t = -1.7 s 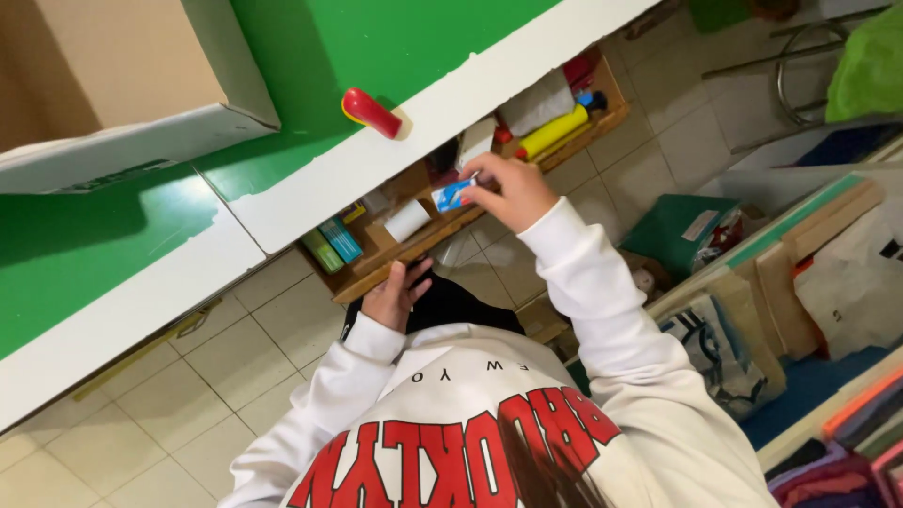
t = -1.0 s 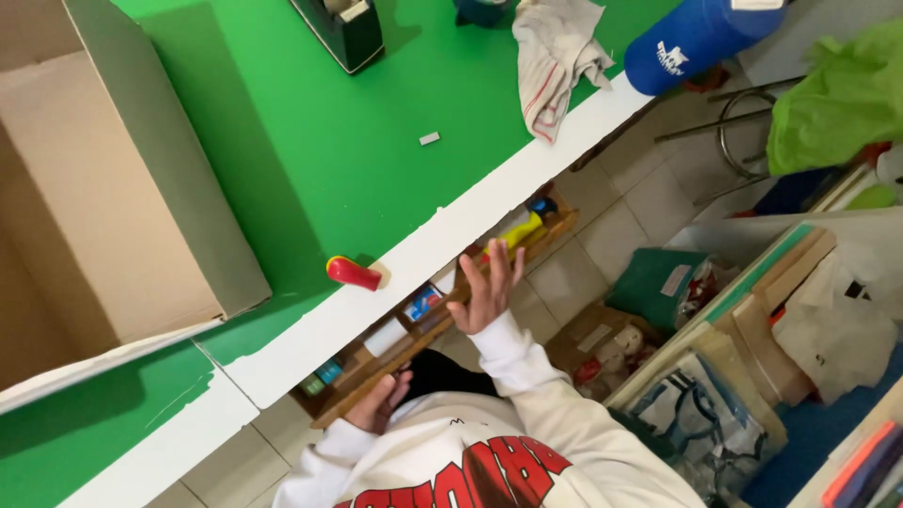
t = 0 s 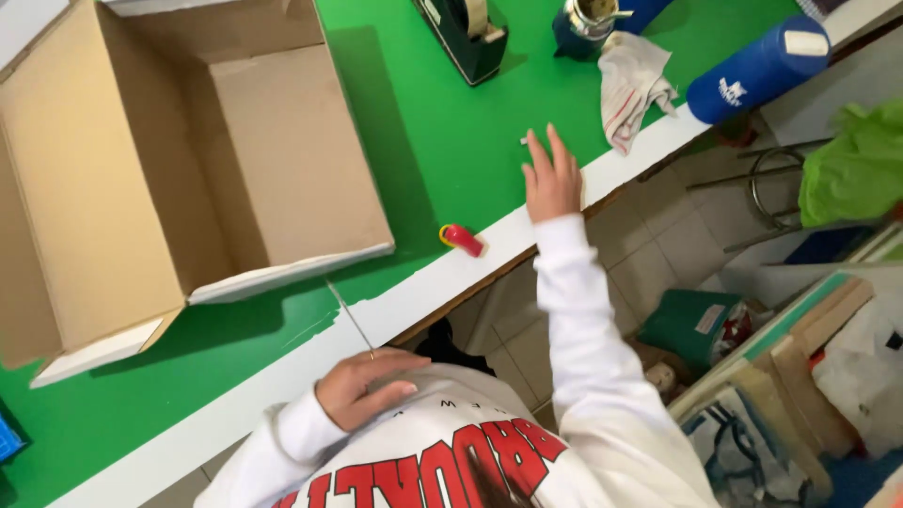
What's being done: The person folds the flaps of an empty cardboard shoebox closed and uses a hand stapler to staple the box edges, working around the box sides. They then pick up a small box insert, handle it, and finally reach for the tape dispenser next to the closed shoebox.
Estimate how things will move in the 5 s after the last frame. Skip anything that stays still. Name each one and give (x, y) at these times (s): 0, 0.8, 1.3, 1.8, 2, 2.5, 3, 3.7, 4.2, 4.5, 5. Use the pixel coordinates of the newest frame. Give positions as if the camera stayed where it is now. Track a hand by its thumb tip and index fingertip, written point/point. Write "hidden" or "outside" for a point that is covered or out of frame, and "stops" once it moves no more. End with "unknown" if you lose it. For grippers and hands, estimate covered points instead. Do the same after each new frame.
red and yellow mini stapler: (461, 240) (470, 221) (541, 216) (535, 203) (529, 204) (554, 220) (558, 223) (555, 221) (552, 214) (555, 216) (548, 213)
strip of staples: (525, 140) (548, 164) (564, 182) (578, 178) (574, 184) (581, 210) (579, 213) (571, 213) (560, 216) stops
left hand: (410, 390)/(426, 363) (499, 238)/(451, 226) (545, 229)/(523, 213) (537, 204)/(523, 188) (531, 203)/(513, 188) (578, 233)/(544, 216) (583, 238)/(545, 215) (582, 225)/(549, 216) (561, 216)/(533, 199) (564, 218)/(541, 201) (555, 215)/(532, 198)
right hand: (525, 169)/(530, 138) (531, 175)/(538, 166) (574, 184)/(573, 166) (583, 183)/(587, 162) (584, 187)/(587, 171) (581, 217)/(603, 198) (576, 220)/(604, 205) (572, 217)/(594, 204) (571, 220)/(582, 202) stops

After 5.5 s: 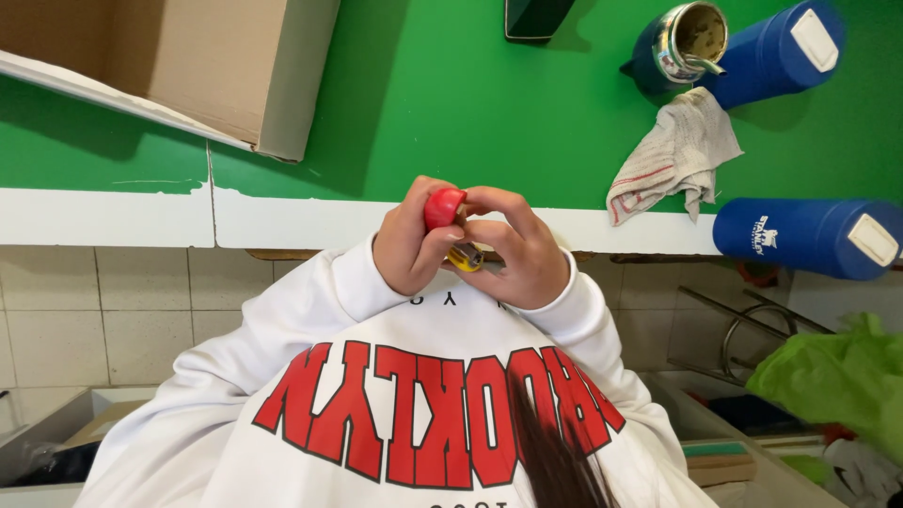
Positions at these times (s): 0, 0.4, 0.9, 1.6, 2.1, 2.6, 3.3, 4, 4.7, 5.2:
red and yellow mini stapler: (450, 223) (451, 224) (439, 208) (460, 217) (325, 236) (188, 247) (173, 231) (198, 118) (169, 121) (180, 117)
gray Nike cardboard shoebox: (169, 63) (169, 63) (169, 63) (169, 63) (169, 63) (169, 63) (169, 63) outside outside outside
left hand: (454, 227)/(451, 192) (460, 232)/(452, 199) (437, 208)/(439, 181) (419, 266)/(429, 208) (148, 212)/(133, 186) (128, 251)/(134, 204) (90, 231)/(90, 197) (124, 97)/(119, 82) (134, 106)/(127, 81) (8, 99)/(12, 54)
right hand: (448, 256)/(466, 227) (449, 268)/(463, 230) (466, 251)/(487, 213) (470, 225)/(475, 181) (302, 240)/(320, 187) (195, 250)/(213, 229) (195, 236)/(201, 209) (230, 127)/(173, 78) (161, 142)/(167, 95) (177, 112)/(180, 99)

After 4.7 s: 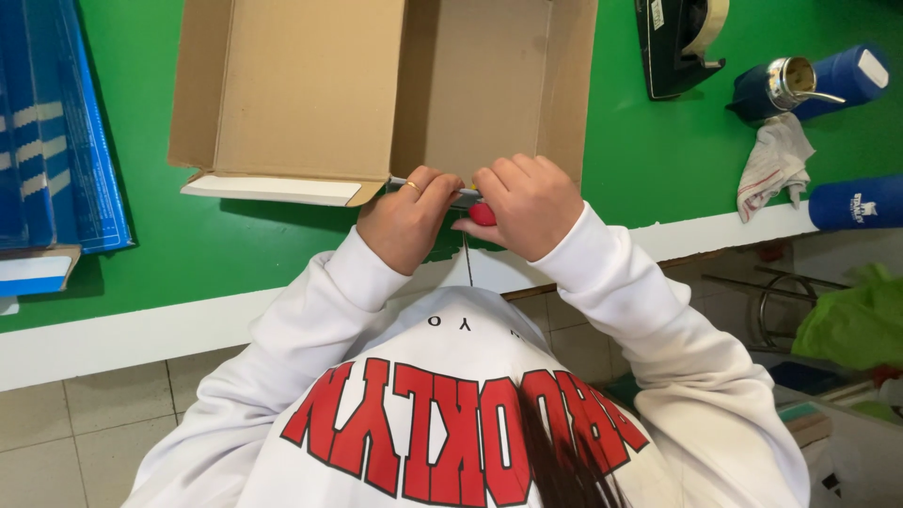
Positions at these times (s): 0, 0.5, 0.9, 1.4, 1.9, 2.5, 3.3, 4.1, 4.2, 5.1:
red and yellow mini stapler: (480, 209) (482, 204) (451, 208) (436, 204) (421, 200) (464, 193) (467, 227) (496, 224) (491, 221) (463, 177)
gray Nike cardboard shoebox: (392, 93) (403, 90) (397, 85) (394, 58) (397, 66) stops
left hand: (448, 201)/(453, 185) (399, 211)/(408, 179) (390, 187)/(395, 169) (381, 190)/(380, 191) (377, 185)/(384, 177) (430, 218)/(434, 164) (426, 237)/(434, 181) (454, 259)/(450, 216) (453, 257)/(446, 212) (404, 186)/(417, 169)
right hand: (462, 225)/(489, 191) (468, 201)/(494, 193) (431, 220)/(453, 183) (398, 180)/(418, 173) (413, 221)/(414, 163) (446, 219)/(467, 169) (448, 256)/(460, 207) (488, 228)/(507, 192) (483, 222)/(505, 164) (460, 211)/(451, 132)

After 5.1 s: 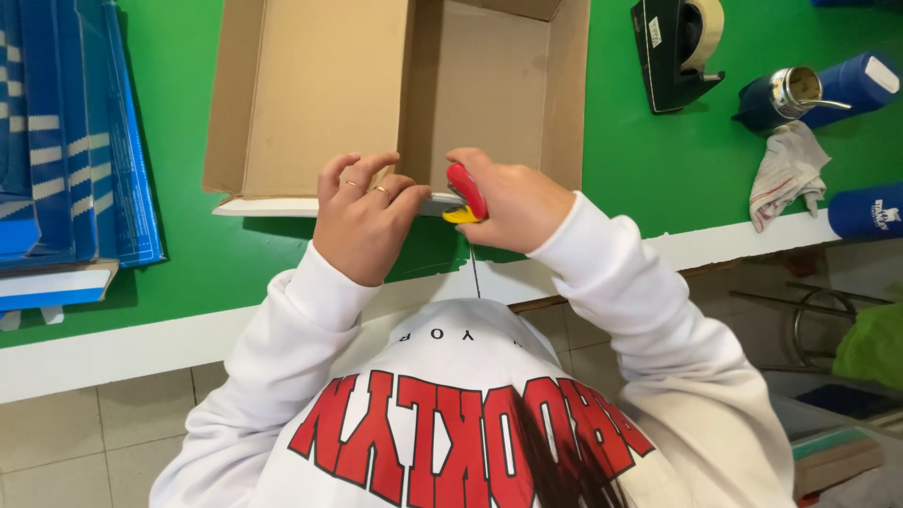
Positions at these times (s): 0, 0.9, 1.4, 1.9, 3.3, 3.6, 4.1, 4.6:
red and yellow mini stapler: (466, 196) (429, 195) (422, 199) (422, 208) (544, 212) (542, 215) (553, 207) (553, 226)
gray Nike cardboard shoebox: (404, 102) (398, 94) (400, 92) (403, 92) (424, 95) (422, 93) (431, 93) (431, 93)
left hand: (410, 206)/(422, 190) (400, 205)/(408, 187) (391, 214)/(399, 193) (424, 250)/(414, 156) (420, 205)/(421, 200) (420, 206)/(421, 201) (439, 215)/(448, 194) (525, 256)/(522, 222)
right hand: (464, 228)/(454, 155) (430, 228)/(423, 169) (418, 224)/(433, 191) (429, 222)/(434, 199) (546, 231)/(556, 201) (540, 233)/(550, 209) (548, 235)/(551, 191) (530, 257)/(551, 186)

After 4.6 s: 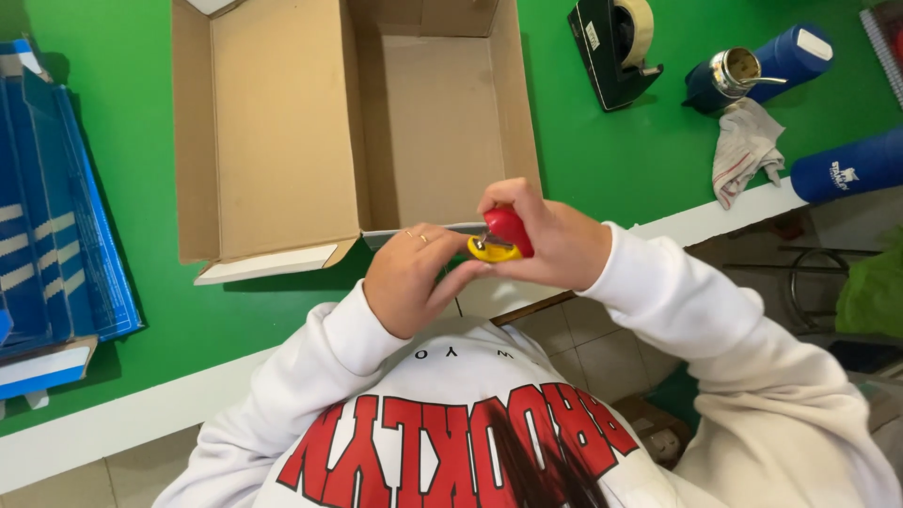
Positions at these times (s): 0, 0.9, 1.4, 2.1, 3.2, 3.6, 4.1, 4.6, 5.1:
red and yellow mini stapler: (501, 237) (497, 275) (503, 289) (488, 264) (478, 254) (528, 216) (500, 223) (506, 231) (504, 233)
left hand: (479, 270)/(470, 238) (469, 310)/(466, 268) (471, 333)/(487, 293) (468, 299)/(457, 223) (471, 285)/(464, 208) (470, 282)/(453, 198) (484, 255)/(478, 188) (462, 253)/(479, 195) (482, 270)/(483, 207)
right hand: (486, 270)/(491, 201) (505, 284)/(505, 230) (514, 299)/(508, 246) (487, 302)/(475, 216) (481, 258)/(497, 226) (519, 220)/(530, 174) (492, 227)/(489, 201) (495, 262)/(496, 222) (489, 258)/(490, 216)

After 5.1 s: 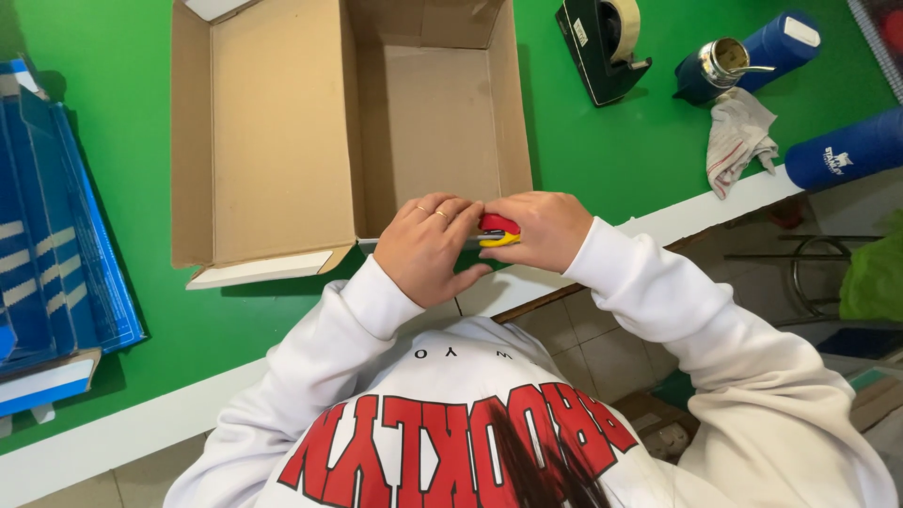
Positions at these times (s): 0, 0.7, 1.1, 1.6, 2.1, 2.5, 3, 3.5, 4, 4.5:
red and yellow mini stapler: (499, 230) (494, 235) (608, 168) (613, 182) (623, 196) stops
gray Nike cardboard shoebox: (351, 135) (349, 137) (354, 129) (354, 129) (314, 117) (391, 117) (409, 136) (401, 114) (369, 74) (327, 89)
left hand: (480, 268)/(478, 205) (502, 272)/(481, 203) (456, 331)/(454, 280) (353, 308)/(354, 286) (203, 243)/(214, 205) (328, 238)/(271, 169) (402, 292)/(395, 225) (355, 254)/(308, 186) (367, 264)/(335, 229) (429, 249)/(397, 186)
right hand: (486, 255)/(486, 213) (487, 256)/(492, 224) (572, 191)/(592, 146) (600, 206)/(626, 163) (522, 210)/(522, 170) (486, 235)/(476, 209) (532, 182)/(523, 158) (485, 230)/(474, 216) (475, 217)/(460, 151) (446, 233)/(437, 189)

